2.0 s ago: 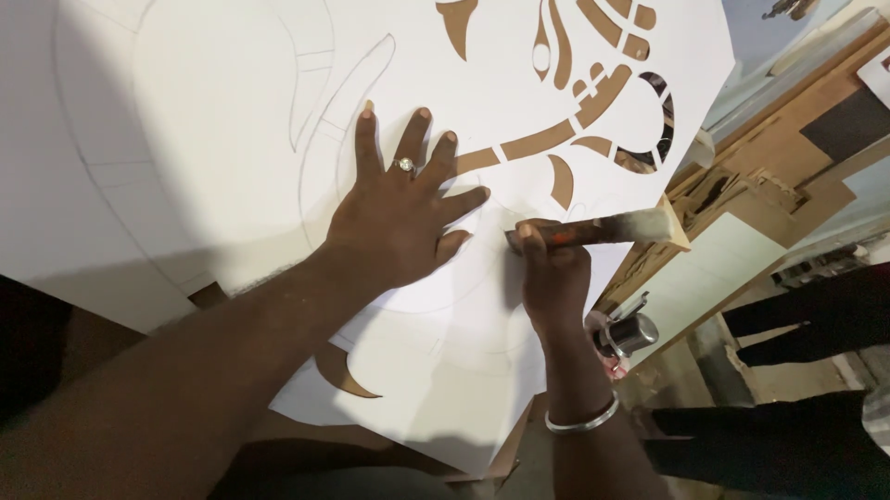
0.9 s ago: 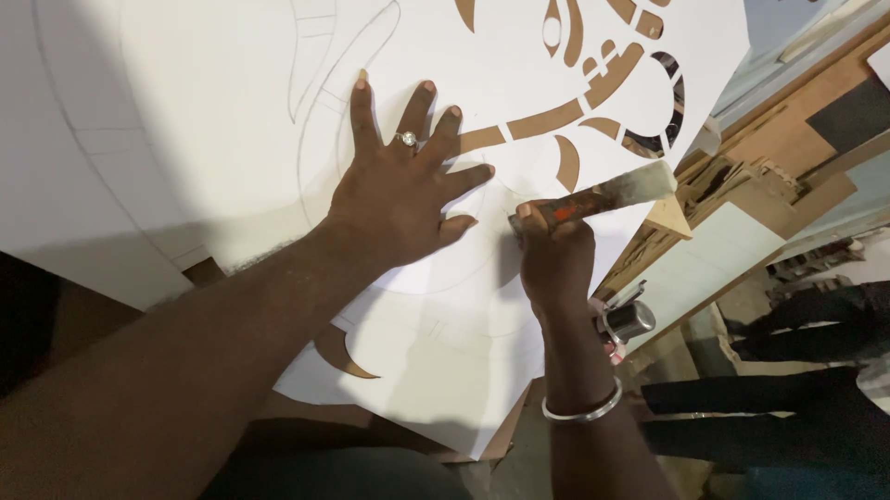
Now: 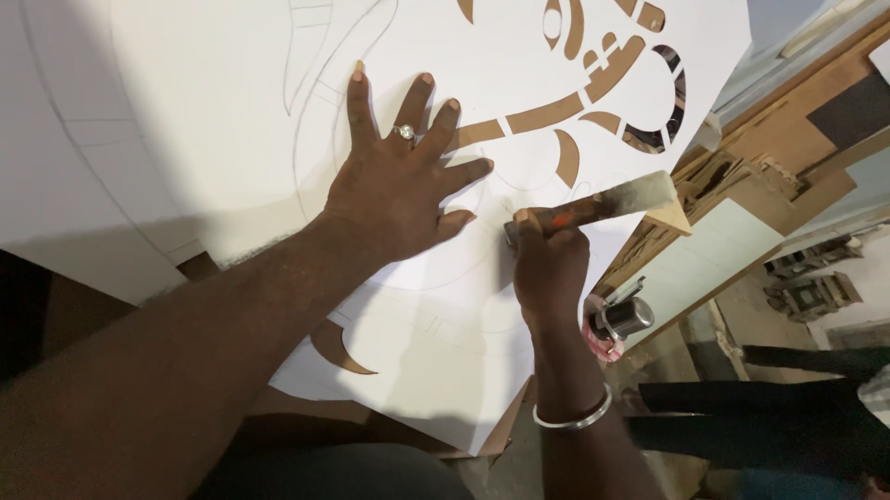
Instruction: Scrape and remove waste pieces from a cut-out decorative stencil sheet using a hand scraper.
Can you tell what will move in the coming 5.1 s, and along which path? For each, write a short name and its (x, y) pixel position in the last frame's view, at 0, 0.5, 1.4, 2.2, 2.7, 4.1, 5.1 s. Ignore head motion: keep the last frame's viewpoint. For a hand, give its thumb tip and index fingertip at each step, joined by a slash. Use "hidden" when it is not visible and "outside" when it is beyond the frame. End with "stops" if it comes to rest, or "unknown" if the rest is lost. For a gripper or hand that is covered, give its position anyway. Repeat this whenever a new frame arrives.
long flat metal scraper blade: (592, 207) (588, 212) (602, 252) (594, 285) (588, 287) (664, 273) (520, 304)
large white decorative stencil sheet: (399, 132) (399, 132) (399, 132) (399, 132) (399, 132) (399, 132) (494, 138)
small white waste cutout: hidden hidden (504, 211) (511, 236) (510, 232) hidden hidden
left hand: (468, 219)/(481, 160) (467, 219)/(482, 163) (491, 235)/(511, 172) (502, 162)/(516, 139) (474, 166)/(483, 155) (261, 353)/(262, 289) (257, 7)/outside
right hand: (522, 218)/(514, 244) (521, 221)/(510, 236) (535, 232)/(522, 233) (538, 254)/(530, 241) (534, 256)/(527, 244) (614, 267)/(630, 245) unknown

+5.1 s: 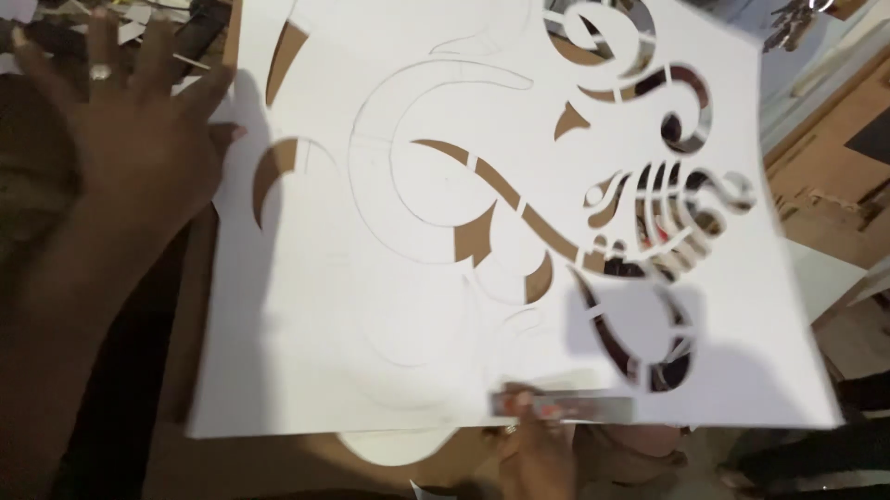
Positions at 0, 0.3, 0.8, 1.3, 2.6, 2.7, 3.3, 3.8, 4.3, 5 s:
long flat metal scraper blade: (520, 344) (466, 358) (547, 264) (530, 191) (519, 171) (518, 170) (514, 171) (515, 169) (510, 171) (507, 173)
large white decorative stencil sheet: (459, 194) (413, 153) (438, 158) stops
left hand: (253, 130)/(230, 80) (400, 228)/(401, 173) (404, 239)/(415, 180) (404, 233)/(412, 175) (403, 228)/(408, 172) stops

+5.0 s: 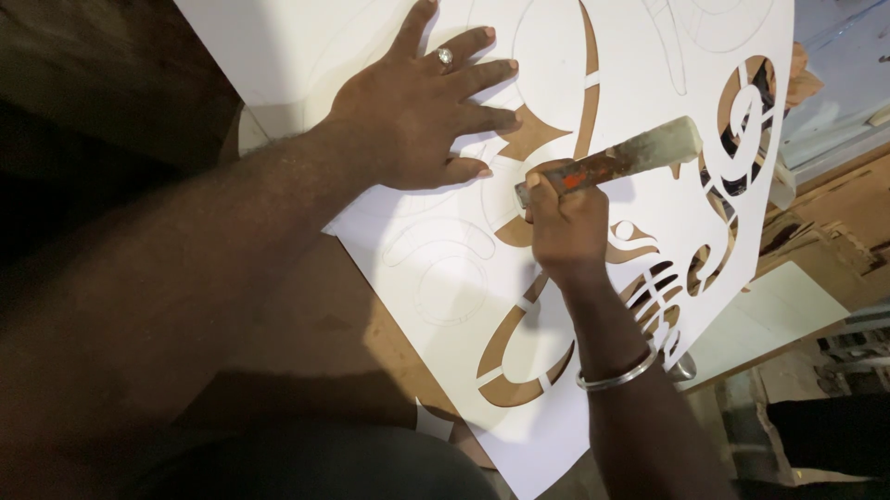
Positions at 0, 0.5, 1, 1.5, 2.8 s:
long flat metal scraper blade: (609, 162) (604, 168) (603, 170) (596, 173) (582, 158)
left hand: (481, 176)/(503, 118) (480, 175)/(500, 118) (481, 173)/(503, 119) (481, 172)/(502, 117) (476, 150)/(495, 124)
right hand: (538, 179)/(523, 192) (535, 185)/(522, 194) (535, 190)/(525, 198) (533, 197)/(530, 219) (508, 161)/(498, 170)

